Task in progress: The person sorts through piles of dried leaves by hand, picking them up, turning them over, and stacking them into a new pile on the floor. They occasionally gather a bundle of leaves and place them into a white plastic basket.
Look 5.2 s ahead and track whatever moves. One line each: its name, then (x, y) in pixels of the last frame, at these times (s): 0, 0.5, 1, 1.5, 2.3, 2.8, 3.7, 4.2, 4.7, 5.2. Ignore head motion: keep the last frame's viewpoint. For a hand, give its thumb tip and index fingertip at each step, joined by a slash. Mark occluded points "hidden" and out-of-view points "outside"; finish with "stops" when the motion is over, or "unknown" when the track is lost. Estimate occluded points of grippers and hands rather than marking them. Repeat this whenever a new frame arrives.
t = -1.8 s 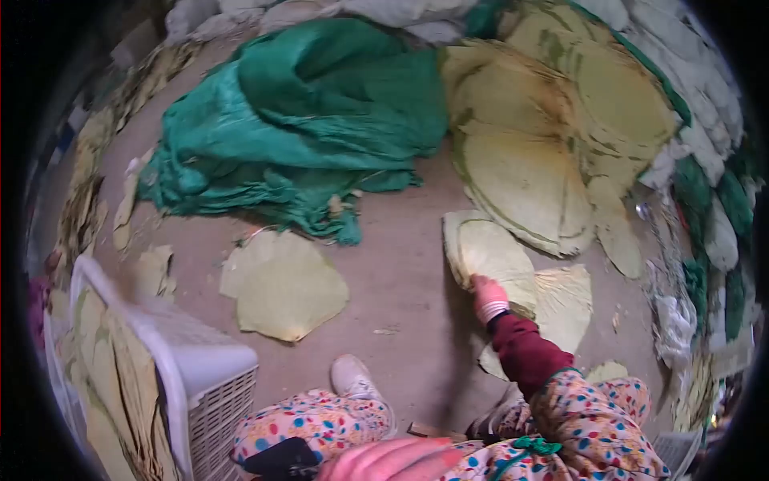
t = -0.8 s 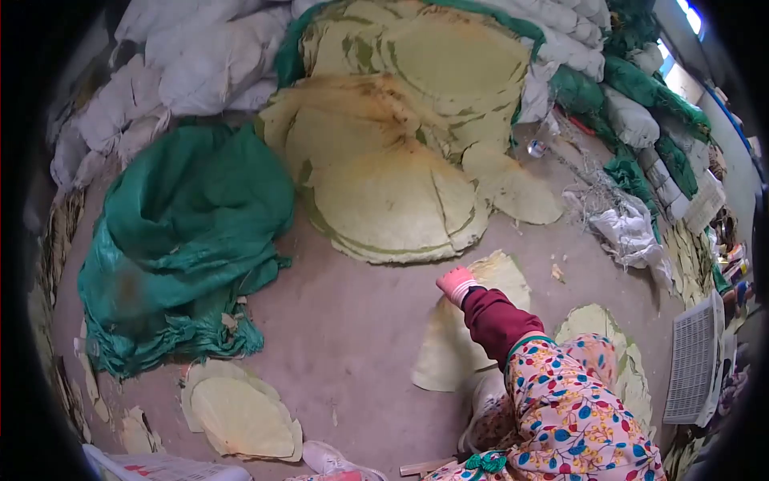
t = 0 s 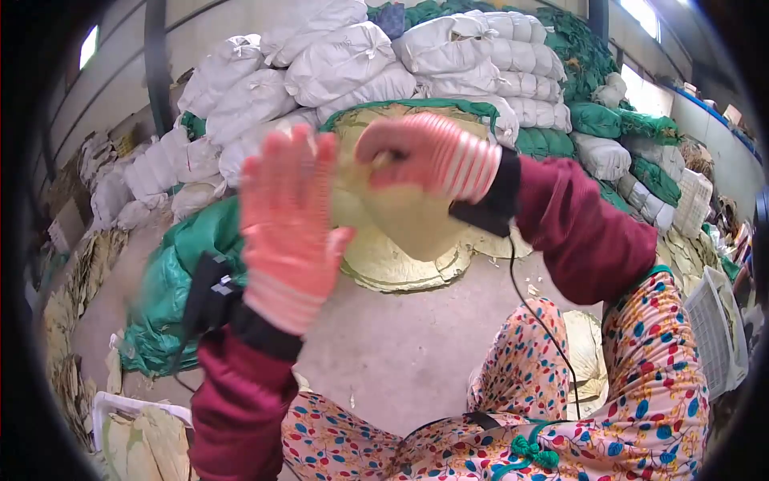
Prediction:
pale fan-shaped dried leaf: (402, 207) (312, 293) (329, 284) (345, 307) (340, 326) (340, 326) (340, 326) (340, 326) (339, 352) (341, 335)
greenish fan-shaped dried leaf: (499, 244) (499, 244) (499, 244) (499, 244) (499, 244) (499, 244) (479, 242) (487, 219) (404, 223) (400, 255)
left hand: (331, 223)/(327, 151) (273, 290)/(265, 285) (296, 286)/(291, 285) (332, 322)/(338, 316) (299, 260)/(286, 258) (390, 107)/(376, 106) (393, 273)/(385, 283) (403, 289)/(394, 292) (341, 361)/(325, 378) (345, 329)/(339, 340)
right hand: (381, 177)/(369, 159) (520, 371)/(523, 368) (484, 381)/(490, 385) (487, 347)/(492, 352) (471, 238)/(476, 236) (553, 251)/(556, 254) (488, 220)/(486, 214) (492, 195)/(490, 190) (417, 194)/(413, 191) (427, 228)/(434, 216)

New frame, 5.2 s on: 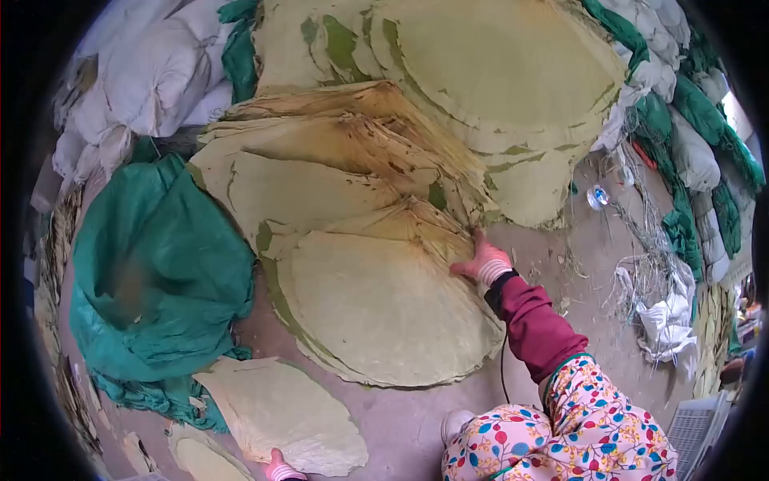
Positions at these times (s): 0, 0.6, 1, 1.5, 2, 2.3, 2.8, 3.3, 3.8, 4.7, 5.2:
pale fan-shaped dried leaf: (282, 415) (344, 411) (163, 427) hidden hidden hidden hidden hidden hidden hidden hidden
thin stack of dried leaves: (373, 295) (290, 328) (243, 363) (254, 407) (233, 417) (233, 417) (233, 417) (233, 417) hidden hidden hidden
thick stack of dried leaves: (330, 162) (330, 162) (330, 162) (330, 162) (337, 214) (335, 232) (311, 243) (240, 335) (245, 437) (240, 435) (237, 434)
left hand: (281, 444)/(277, 443) (317, 423)/(292, 390) (261, 458)/(259, 448) outside (342, 339)/(311, 324) (358, 281)/(337, 283) (330, 279)/(349, 262) (244, 420)/(254, 397) outside unknown
right hand: (454, 269)/(476, 230) (395, 396)/(366, 364) (334, 480)/(292, 469) (408, 201)/(436, 158) (418, 148)/(444, 121) (414, 178)/(418, 148) (399, 322)/(387, 269) outside unknown

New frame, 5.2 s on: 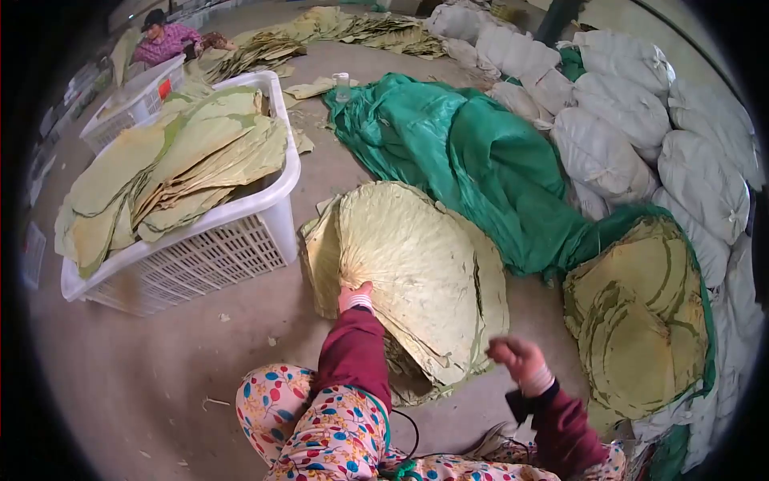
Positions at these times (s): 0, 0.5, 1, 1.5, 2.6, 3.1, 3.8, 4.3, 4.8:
thick stack of dried leaves: (408, 277) (456, 210) (420, 276) (549, 147) (512, 288) (512, 288) (512, 288) (512, 288) hidden
bundle of green-edged dried leaves: (637, 351) (637, 351) (637, 351) (637, 351) (633, 346) (631, 343) (630, 338) (563, 285) (513, 293)
broad green-edged dried leaf: hidden hidden hidden hidden hidden hidden (669, 360) (669, 360) (608, 366)
left hand: (370, 281)/(348, 287) (448, 278)/(437, 266) (399, 302)/(372, 306) (518, 253)/(523, 237) (564, 346)/(569, 335) (554, 370)/(555, 362) (557, 382)/(559, 372) (591, 281)/(579, 285) unknown
right hand: (500, 347)/(495, 340) (507, 385)/(502, 381) (510, 398)/(507, 395) (544, 406)/(542, 399) (665, 352)/(676, 346) (662, 359)/(671, 355) (654, 372)/(658, 368) (625, 342)/(626, 336) unknown

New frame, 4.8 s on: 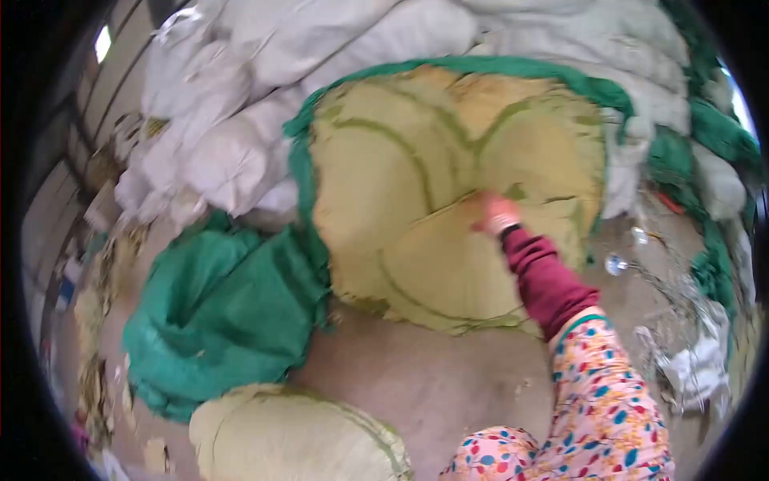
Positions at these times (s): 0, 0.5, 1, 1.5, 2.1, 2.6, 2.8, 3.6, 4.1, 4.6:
bundle of green-edged dried leaves: (289, 425) (292, 449) (292, 449) (292, 449) hidden hidden hidden hidden hidden hidden
broad green-edged dried leaf: (469, 326) (459, 329) (439, 377) (448, 393) (334, 303) (309, 444) (309, 444) hidden hidden hidden
ragged fan-shaped dried leaf: hidden hidden (553, 318) (553, 318) (553, 318) (518, 302) (409, 309) (319, 429) (338, 407) (413, 369)
bundle of rounded dried leaves: (541, 150) (541, 150) (541, 150) (541, 150) (541, 150) (541, 150) (541, 150) (541, 150) (541, 150) (550, 188)

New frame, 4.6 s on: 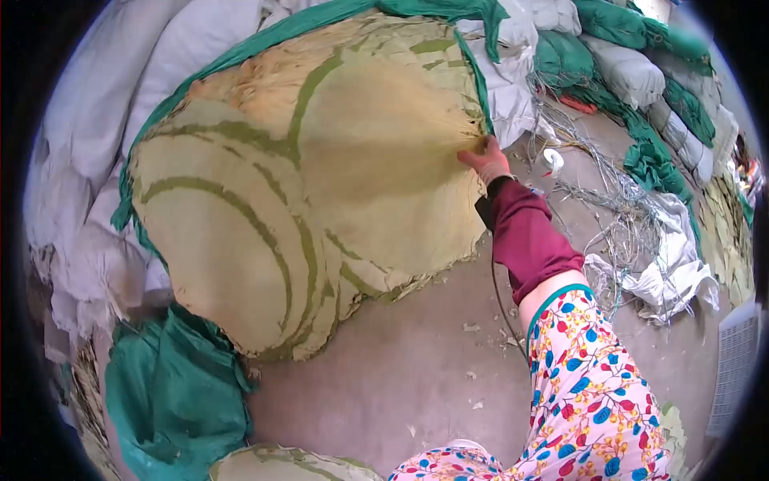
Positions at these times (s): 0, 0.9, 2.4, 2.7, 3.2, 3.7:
bundle of rounded dried leaves: (390, 162) (359, 238) (324, 397) (348, 382) (237, 480) outside
folded pale dried leaf: hidden hidden (359, 369) (365, 259) (284, 480) (308, 472)
left hand: outside/(272, 480) (399, 419)/(368, 383) (306, 423)/(322, 412) (322, 425)/(330, 421) outside outside/(296, 467)
right hand: (460, 155)/(486, 134) (462, 316)/(462, 294) (439, 331)/(427, 325) (435, 335)/(420, 324) outside (334, 250)/(345, 233)

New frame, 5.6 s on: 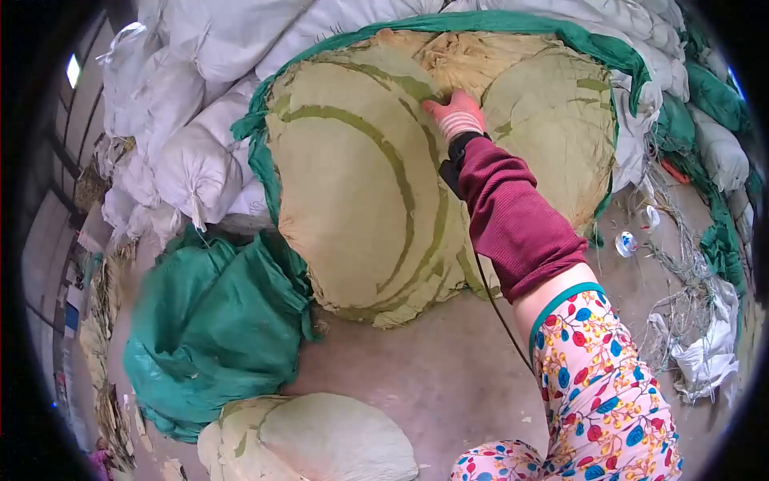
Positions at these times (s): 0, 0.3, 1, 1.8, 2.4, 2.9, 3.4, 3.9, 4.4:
large bundle of green-striped leaves: (354, 192) (355, 190) (349, 359) (401, 413) (289, 409) (314, 434) (319, 417) (320, 424) (311, 418)
tan fan-shaped dried leaf: hidden hidden hidden hidden hidden (319, 440) (314, 417) (340, 352) (312, 375)
left hand: outside/(331, 479) outside (238, 397)/(295, 388) (348, 430)/(341, 425) (248, 466)/(257, 449) (284, 472)/(294, 461) (288, 454)/(295, 439) (295, 461)/(303, 443) (303, 459)/(308, 444)
right hand: (429, 105)/(452, 101) (408, 122)/(430, 108) (467, 436)/(442, 439) (439, 447)/(426, 423) (519, 320)/(511, 305) (410, 422)/(406, 386) (366, 446)/(353, 430) (394, 379)/(393, 376) (374, 432)/(355, 411)

